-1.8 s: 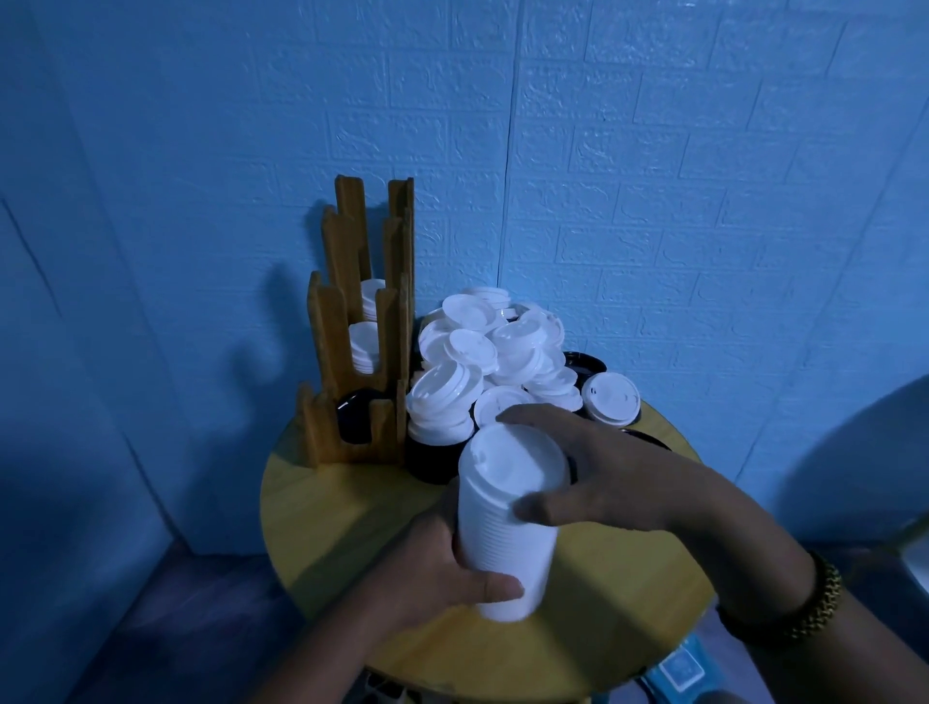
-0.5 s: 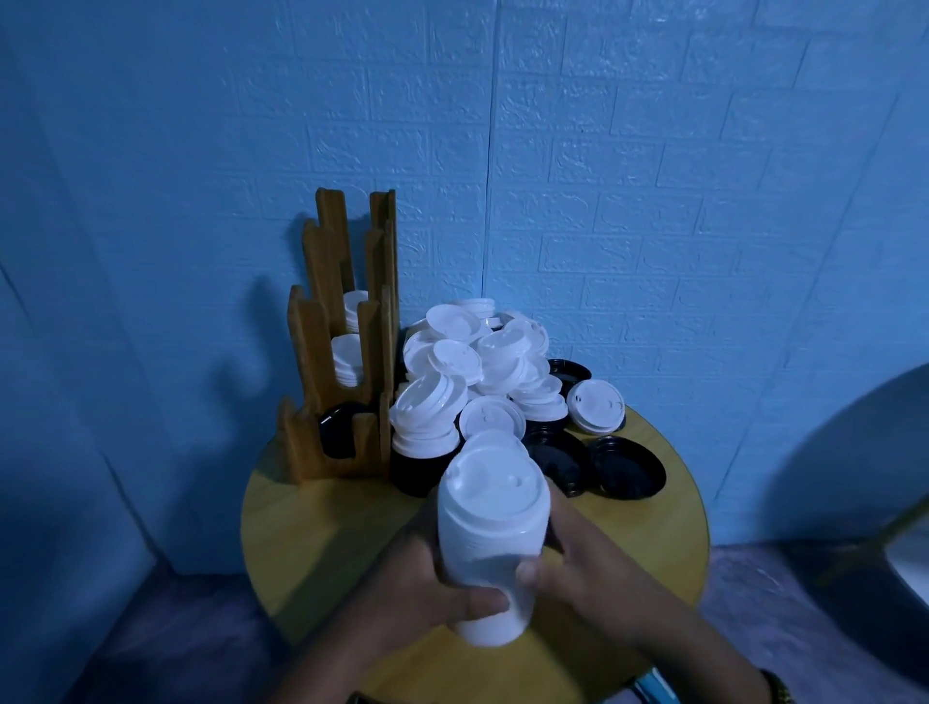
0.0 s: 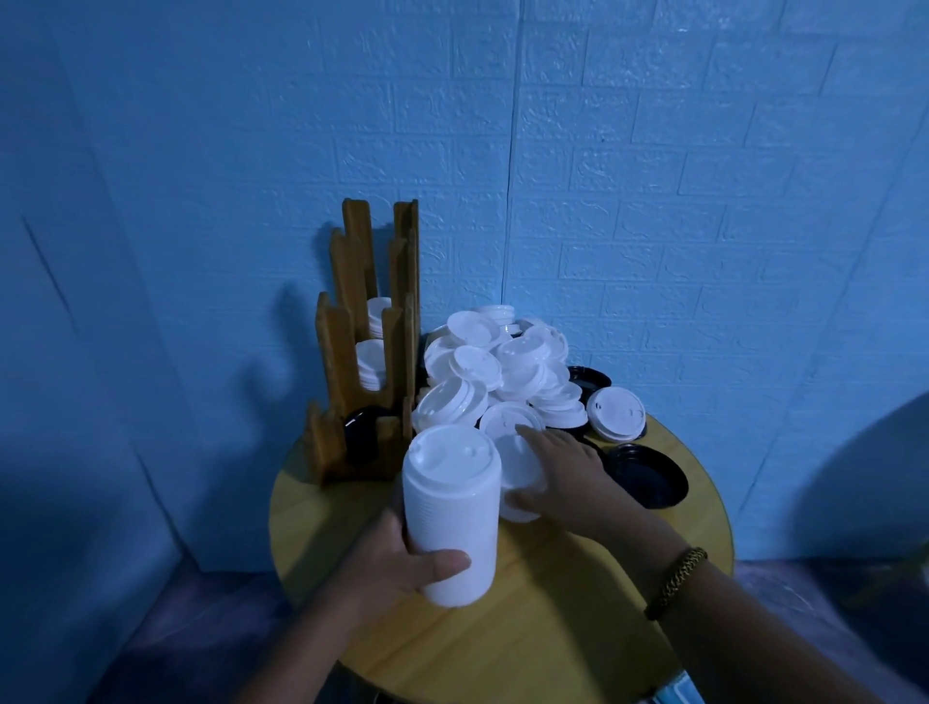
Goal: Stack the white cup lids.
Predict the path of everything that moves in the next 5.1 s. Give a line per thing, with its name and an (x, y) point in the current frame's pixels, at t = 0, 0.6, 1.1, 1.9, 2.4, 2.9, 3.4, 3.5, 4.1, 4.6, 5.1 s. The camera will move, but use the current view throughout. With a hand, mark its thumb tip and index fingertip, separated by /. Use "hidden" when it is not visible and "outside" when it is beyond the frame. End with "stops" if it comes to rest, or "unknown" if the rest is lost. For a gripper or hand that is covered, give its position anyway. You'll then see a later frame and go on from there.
tall stack of white cup lids: (453, 520) (511, 542) (513, 546) (479, 515) (479, 515) (485, 515) (497, 532) (500, 532) (507, 517) (493, 511) (491, 512)
white cup lid: (520, 467) (507, 458) (512, 469) (481, 452) (480, 452) (488, 451) hidden hidden hidden hidden hidden
white cup lid: (518, 507) hidden hidden (535, 485) (535, 478) (540, 413) (508, 448) (511, 449) (514, 450) (497, 451) (496, 451)
white cup lid: (509, 421) (509, 421) (509, 421) (509, 421) (509, 421) hidden hidden hidden hidden (524, 423) (560, 440)
left hand: (474, 566)/(452, 495) (523, 580)/(505, 499) (541, 541)/(513, 453) (506, 569)/(478, 491) (504, 560)/(474, 486) (513, 492)/(475, 415) (537, 514)/(484, 413) (536, 518)/(495, 416) (541, 543)/(494, 424) (501, 565)/(471, 495) (497, 564)/(470, 493)
right hand: (503, 489)/(518, 417) (493, 497)/(495, 415) (490, 503)/(493, 427) (513, 507)/(524, 440) (510, 497)/(511, 432) (553, 448)/(549, 385) (503, 492)/(490, 427) (502, 486)/(493, 431) (506, 448)/(498, 417) (529, 426)/(545, 415) (592, 436)/(582, 422)

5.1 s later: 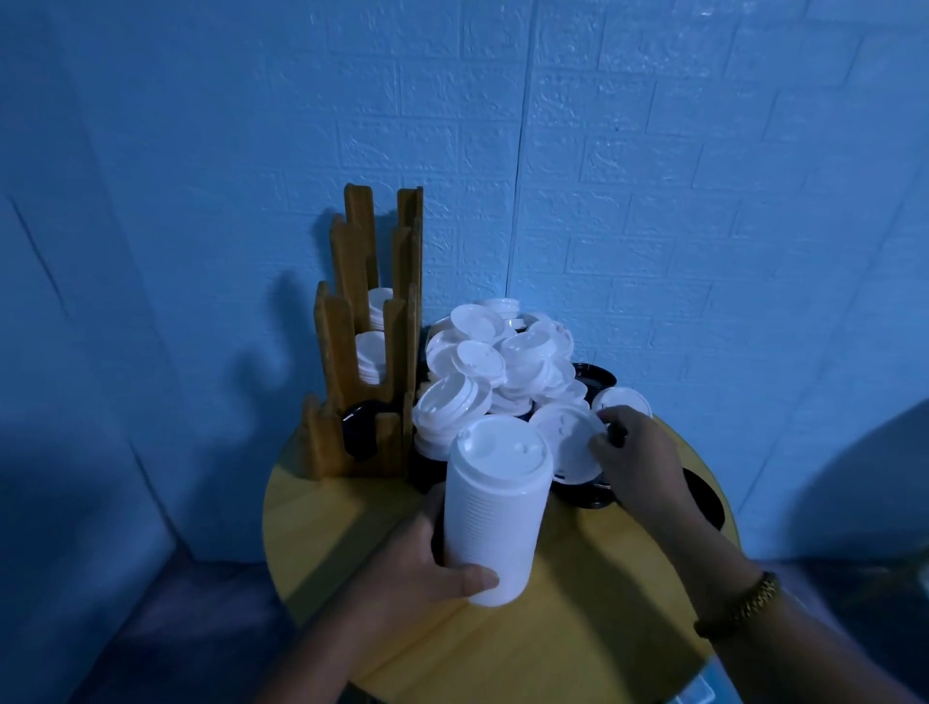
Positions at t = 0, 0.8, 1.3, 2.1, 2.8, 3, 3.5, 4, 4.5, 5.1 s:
tall stack of white cup lids: (495, 515) (495, 515) (496, 514) (522, 538) (504, 532) (486, 515) (421, 495) (435, 495) (499, 511) (516, 512)
white cup lid: (568, 441) (580, 575) (611, 549) (526, 457) (498, 450) (487, 443) (423, 430) (439, 430) hidden hidden
white cup lid: (444, 398) (444, 398) (444, 398) (444, 398) (444, 398) (444, 398) (452, 394) (488, 373) (505, 428) (521, 434)
left hand: (501, 570)/(473, 496) (507, 579)/(476, 488) (514, 572)/(474, 471) (539, 516)/(537, 441) (530, 512)/(490, 427) (509, 511)/(488, 436) (444, 506)/(413, 423) (461, 544)/(428, 466) (539, 508)/(485, 417) (556, 495)/(499, 412)
right hand: (601, 438)/(590, 422) (635, 567)/(624, 552) (587, 571)/(611, 503) (516, 488)/(489, 434) (480, 461)/(489, 397) (487, 417)/(475, 405) (443, 409)/(449, 363) (489, 376)/(502, 348) (495, 444)/(507, 401) (502, 447)/(511, 400)

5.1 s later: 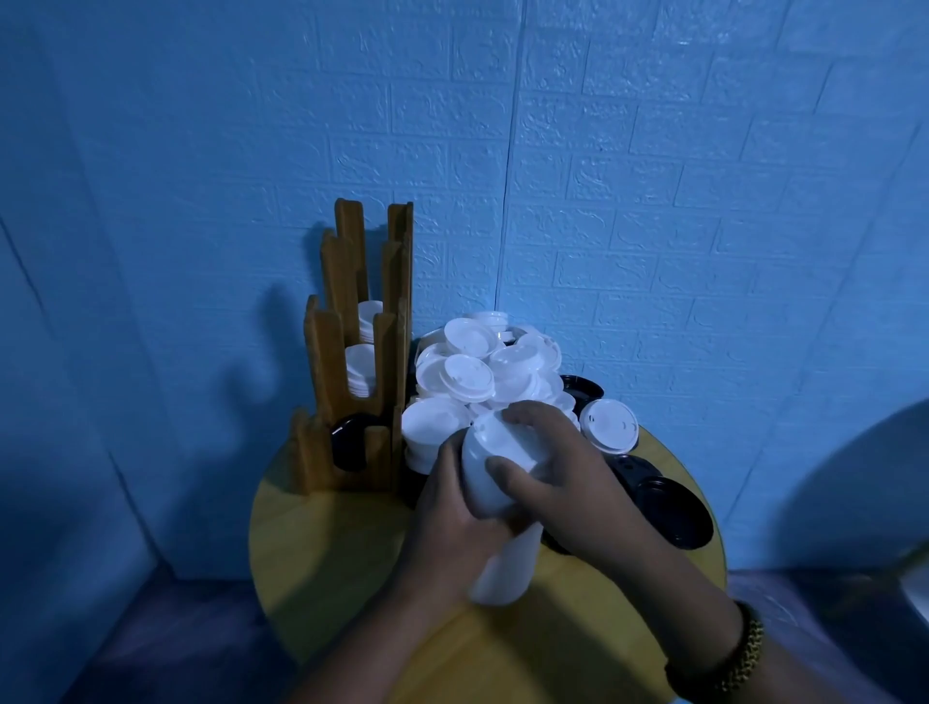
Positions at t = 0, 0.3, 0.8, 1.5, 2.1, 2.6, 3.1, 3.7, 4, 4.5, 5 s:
tall stack of white cup lids: (504, 525) (511, 512) (520, 519) (520, 517) (519, 518) (519, 518) (518, 527) (525, 514) stops
white cup lid: (508, 447) (525, 444) (531, 452) (528, 448) (528, 444) (528, 444) hidden hidden hidden hidden hidden
white cup lid: (434, 421) (434, 421) (435, 420) (460, 446) (484, 371) (525, 352) (529, 444) (536, 445) (534, 444) stops
white cup lid: hidden hidden hidden hidden (448, 511) (448, 511) (448, 510) (447, 509) (439, 492) (496, 367) (549, 368)
left hand: (543, 508)/(487, 425) (481, 517)/(489, 430) (445, 455)/(451, 422) (463, 443)/(455, 448) (482, 405)/(472, 396) (506, 399)/(488, 378) (545, 515)/(513, 425) (442, 527)/(456, 465) (444, 526)/(463, 505) (478, 404)/(478, 397) (550, 511)/(503, 409)
right hand: (490, 460)/(499, 414) (493, 512)/(533, 415) (505, 526)/(539, 439) (504, 522)/(536, 436) (535, 430)/(562, 363) (497, 351)/(529, 314) (506, 468)/(498, 408) (517, 515)/(541, 419) (513, 509)/(536, 423) (527, 420)/(560, 344) (531, 386)/(540, 331)

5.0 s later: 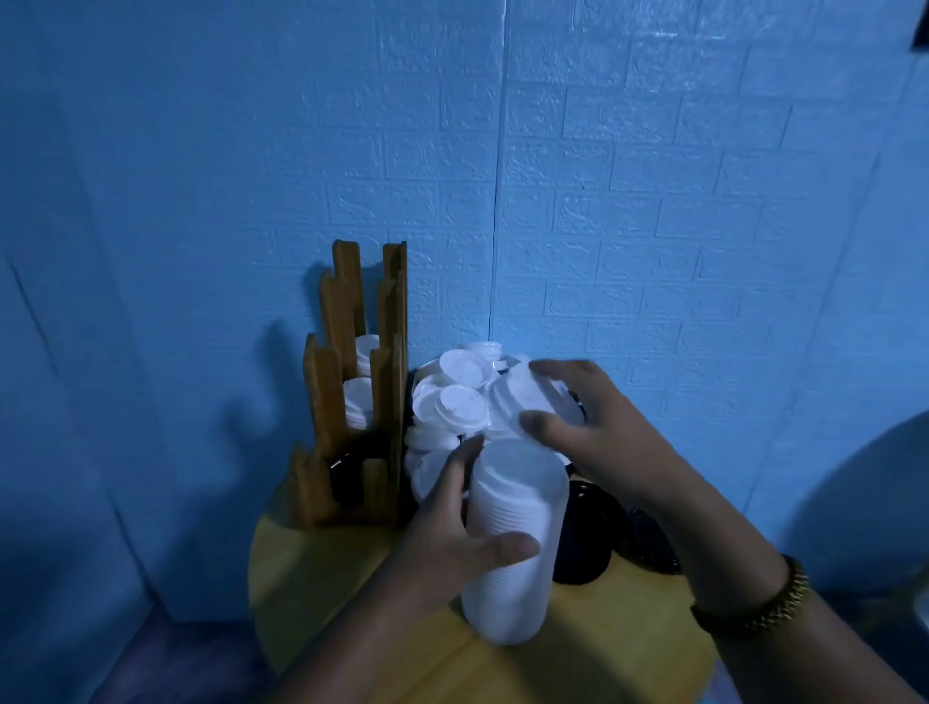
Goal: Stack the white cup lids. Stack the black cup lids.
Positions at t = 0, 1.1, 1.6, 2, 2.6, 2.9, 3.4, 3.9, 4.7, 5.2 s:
tall stack of white cup lids: (512, 543) (488, 550) (337, 517) stops
white cup lid: (534, 401) (489, 480) (332, 455) stops
black cup lid: (586, 536) (586, 536) (586, 536) (586, 536) (563, 560) (519, 563) (499, 609) (491, 614) (479, 622) (484, 620)
black cup lid: hidden hidden hidden hidden (600, 548) (605, 557) (609, 555) (571, 573) (550, 579) (577, 602)
left hand: (541, 540)/(495, 439) (524, 560)/(475, 464) (368, 592)/(319, 510) (389, 627)/(379, 611) (549, 595)/(542, 527) (508, 550)/(509, 554) (487, 579)/(461, 546) (519, 651)/(472, 528) (498, 668)/(459, 534) (484, 653)/(464, 534)
right hand: (518, 419)/(526, 364) (466, 507)/(485, 417) (336, 595)/(348, 518) (486, 577)/(486, 517) (586, 556)/(580, 530) (587, 537)/(569, 518) (583, 584)/(578, 535) (609, 552)/(600, 522) (553, 605)/(566, 543) (560, 635)/(569, 592)

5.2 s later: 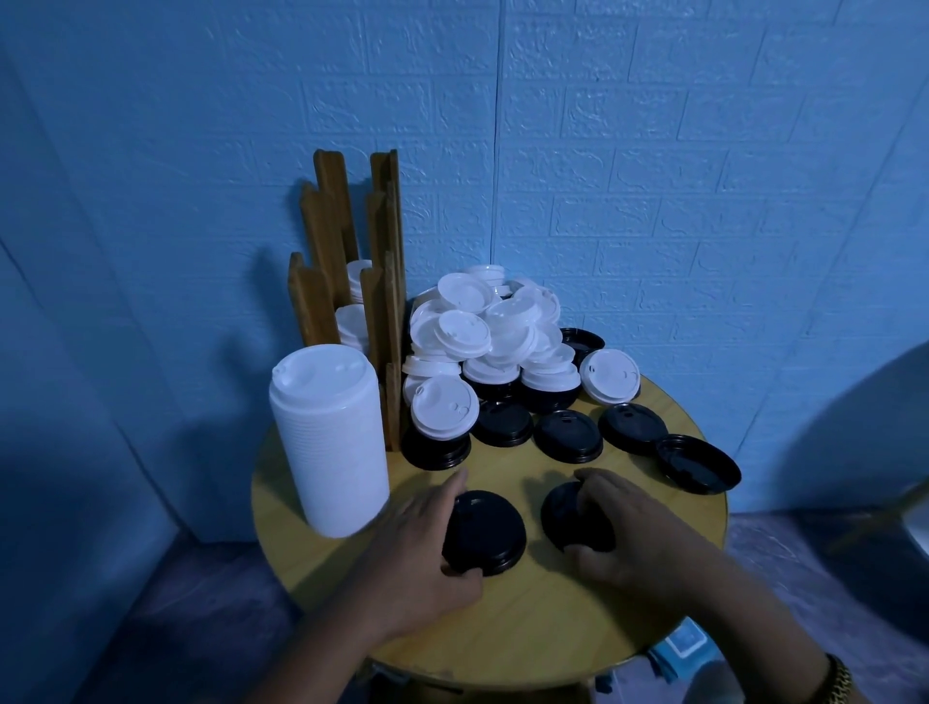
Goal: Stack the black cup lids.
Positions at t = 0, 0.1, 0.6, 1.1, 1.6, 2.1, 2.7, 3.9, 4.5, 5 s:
black cup lid: (483, 533) (497, 524) (503, 519) (495, 529) (498, 533) (509, 536) (509, 527) (504, 531) (504, 532) (496, 529)
black cup lid: (579, 517) (578, 518) (594, 510) (517, 515) (514, 523) (513, 523) (509, 514) (504, 517) (506, 519) hidden
black cup lid: (697, 463) (697, 463) (697, 463) (697, 463) (697, 463) (697, 463) (619, 470) (571, 470) (571, 472) (498, 510)
left hand: (487, 564)/(465, 455) (505, 553)/(464, 451) (507, 551)/(478, 453) (510, 566)/(480, 444) (514, 564)/(503, 468) (511, 543)/(507, 469) (518, 548)/(498, 460) (512, 552)/(491, 462) (513, 559)/(487, 460) (512, 558)/(481, 453)
right hand: (562, 547)/(572, 508) (566, 547)/(565, 488) (577, 532)/(582, 463) (503, 555)/(494, 479) (503, 559)/(492, 483) (515, 536)/(503, 477) (615, 502)/(596, 472) (576, 498)/(569, 438) (556, 491)/(581, 420) (496, 536)/(505, 468)

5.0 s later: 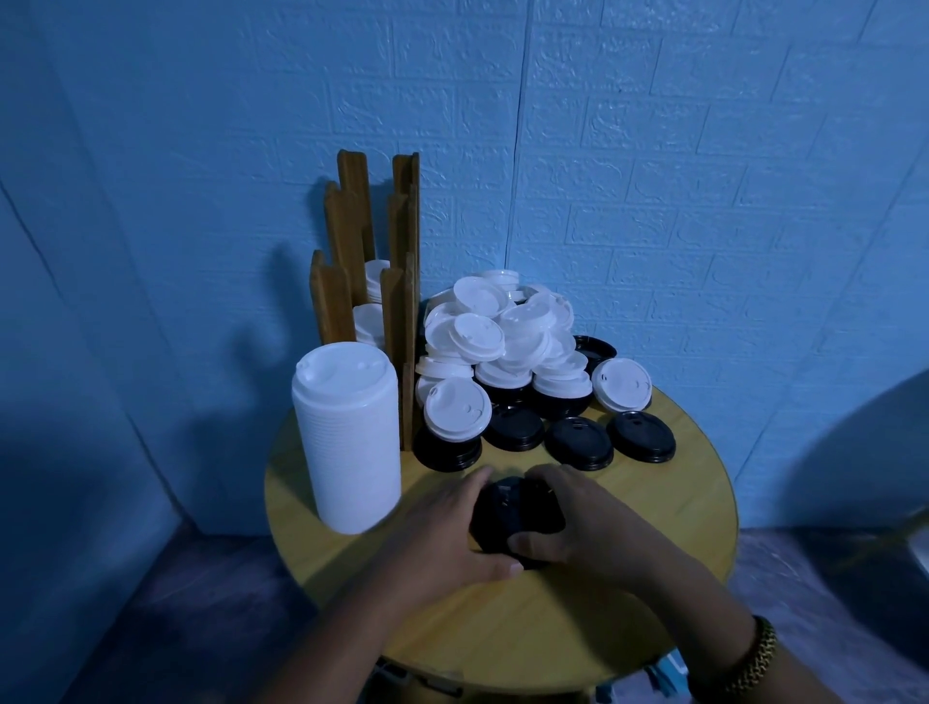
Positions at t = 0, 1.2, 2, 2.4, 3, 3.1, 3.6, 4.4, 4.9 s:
black cup lid: (511, 533) (511, 531) (523, 531) (520, 527) (513, 531) (513, 532) (515, 534) (517, 535) (523, 517)
black cup lid: (518, 512) (546, 513) (526, 517) (523, 514) hidden hidden hidden hidden hidden
black cup lid: (578, 443) (578, 443) (578, 443) (580, 473) (544, 497) (535, 509) (526, 518) (520, 523) (526, 504)
left hand: (523, 562)/(494, 457) (524, 562)/(496, 458) (518, 536)/(508, 466) (522, 548)/(506, 468) (524, 555)/(493, 453) (524, 557)/(499, 459) (523, 562)/(502, 460) (530, 556)/(504, 469) (544, 529)/(514, 447)
right hand: (508, 539)/(518, 472) (542, 530)/(538, 467) (538, 501)/(529, 463) (570, 495)/(572, 451) (547, 520)/(545, 467) (534, 530)/(530, 479) (536, 549)/(513, 480) (522, 546)/(505, 473) (608, 468)/(615, 435)

